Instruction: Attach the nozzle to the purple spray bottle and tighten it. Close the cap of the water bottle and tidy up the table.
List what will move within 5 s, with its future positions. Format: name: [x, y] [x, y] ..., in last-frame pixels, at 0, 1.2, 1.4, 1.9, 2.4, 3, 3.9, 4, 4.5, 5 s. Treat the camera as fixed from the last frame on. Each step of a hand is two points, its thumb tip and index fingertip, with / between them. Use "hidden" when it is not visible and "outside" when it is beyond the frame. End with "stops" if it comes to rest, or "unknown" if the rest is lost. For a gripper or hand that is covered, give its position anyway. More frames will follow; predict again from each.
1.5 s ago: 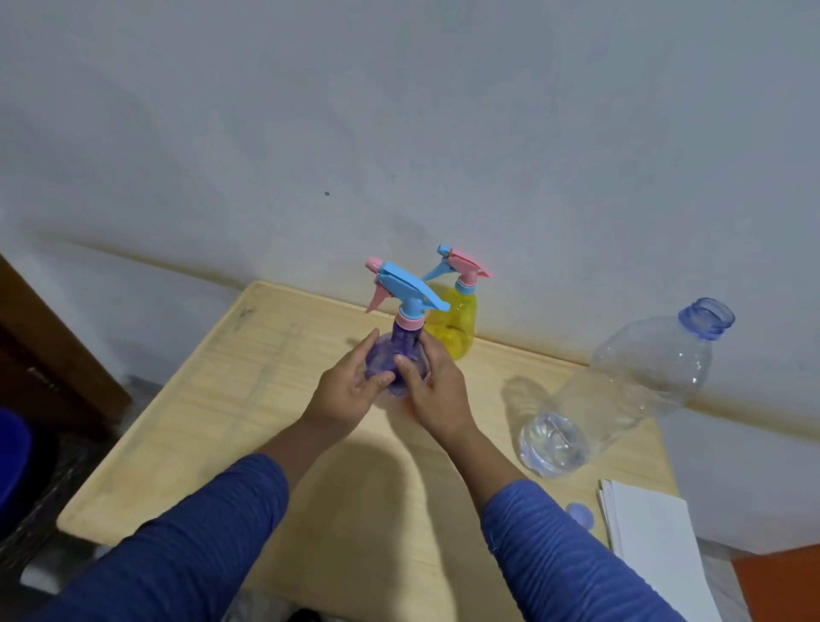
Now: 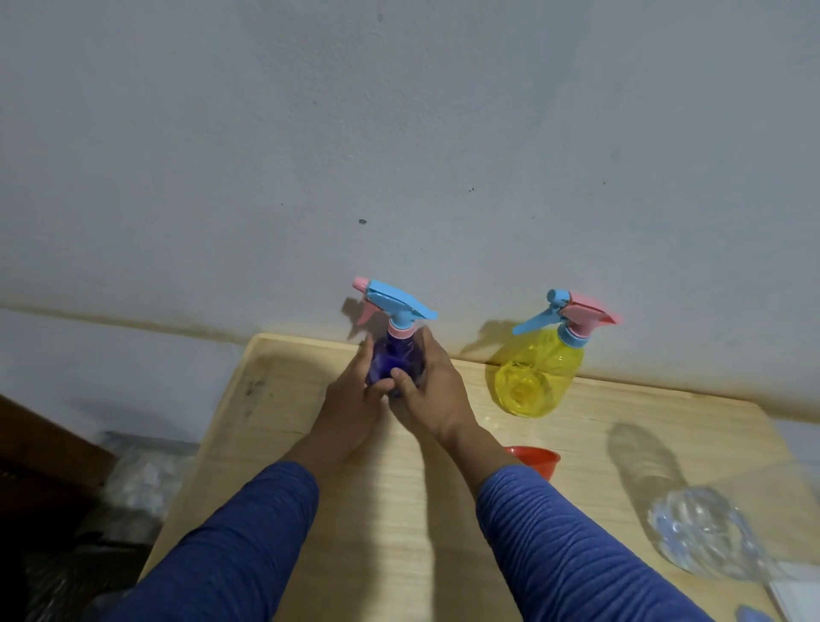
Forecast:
clear plastic water bottle: [762, 523] [762, 523] [762, 523] [762, 523] outside outside outside outside outside outside
blue bottle cap: [752, 614] [752, 614] [752, 614] [752, 614] outside outside outside outside outside outside
left hand: [399, 372]/[373, 329] [542, 568]/[499, 529] outside/[583, 607] outside/[697, 616] outside outside outside outside outside outside
right hand: [395, 373]/[401, 338] [679, 615]/[686, 586] outside outside outside/[761, 585] outside outside outside outside outside

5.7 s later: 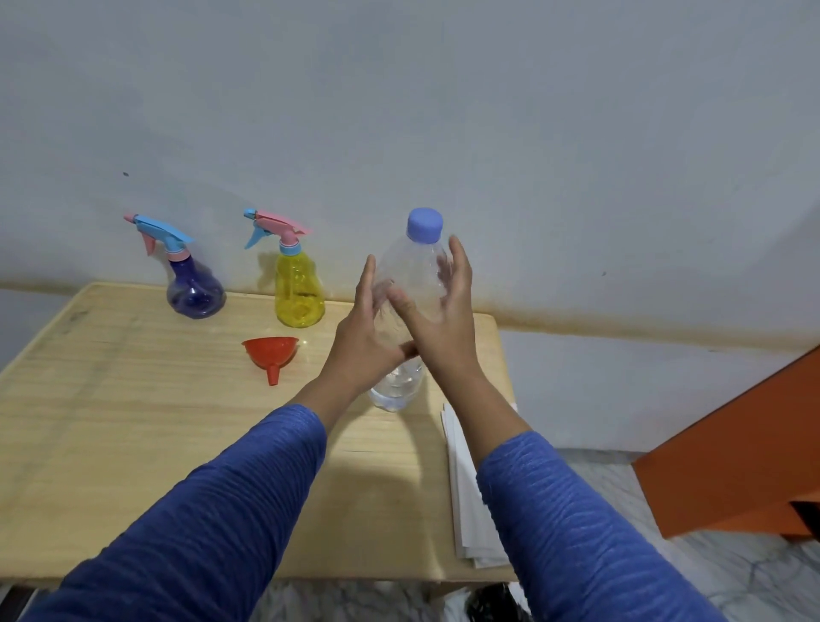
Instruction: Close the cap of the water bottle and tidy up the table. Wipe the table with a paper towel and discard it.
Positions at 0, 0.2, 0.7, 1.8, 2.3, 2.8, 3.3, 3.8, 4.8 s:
clear plastic water bottle: [410, 305] [407, 306] [399, 298] [435, 253] [437, 235] [436, 236] [434, 243] stops
blue bottle cap: [424, 224] [420, 223] [413, 212] [448, 163] [452, 158] stops
red funnel: [272, 353] [272, 353] [272, 353] [348, 312] [363, 319] stops
left hand: [426, 344]/[372, 256] [413, 366]/[377, 283] [298, 360]/[252, 319] [336, 324]/[330, 300] [358, 307]/[354, 294] [365, 303]/[361, 291] [354, 319]/[340, 315] [379, 348]/[373, 334] [459, 494]/[473, 483]
right hand: [386, 290]/[444, 241] [374, 341]/[450, 278] [362, 328]/[437, 281] [402, 281]/[470, 242] [412, 265]/[473, 227] [410, 267]/[459, 235] [437, 348]/[450, 344] [458, 393]/[478, 403] [466, 532]/[487, 512]

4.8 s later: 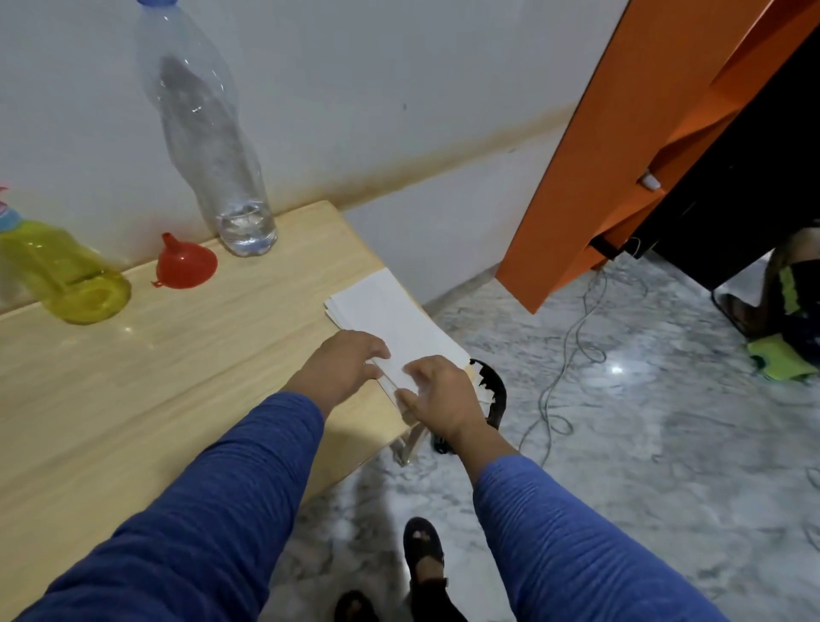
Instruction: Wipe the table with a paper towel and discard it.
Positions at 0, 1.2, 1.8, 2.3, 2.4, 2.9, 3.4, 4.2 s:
white paper towel: [397, 332] [368, 302] [214, 310] [214, 315] [212, 315] [103, 358] outside [4, 488]
left hand: [379, 367]/[386, 351] [320, 282]/[323, 283] [213, 353]/[209, 335] [200, 325]/[171, 299] [196, 325]/[165, 300] [80, 374]/[39, 353] outside outside
right hand: [399, 389]/[407, 365] [394, 272]/[388, 271] [275, 318]/[266, 308] [235, 318]/[239, 284] [231, 316]/[235, 282] [126, 356]/[124, 322] outside [48, 476]/[34, 434]

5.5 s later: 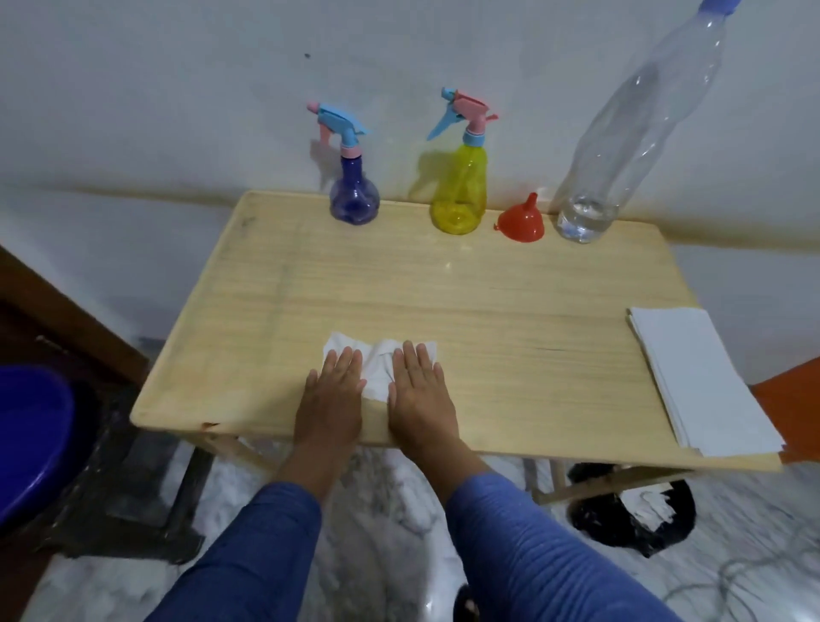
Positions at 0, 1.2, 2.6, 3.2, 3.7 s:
white paper towel: [379, 364] [441, 404] outside outside [733, 483]
left hand: [358, 373]/[355, 340] [430, 416]/[429, 378] outside outside [726, 472]/[716, 465]
right hand: [393, 396]/[395, 384] [459, 442]/[463, 389] outside outside [751, 493]/[748, 489]

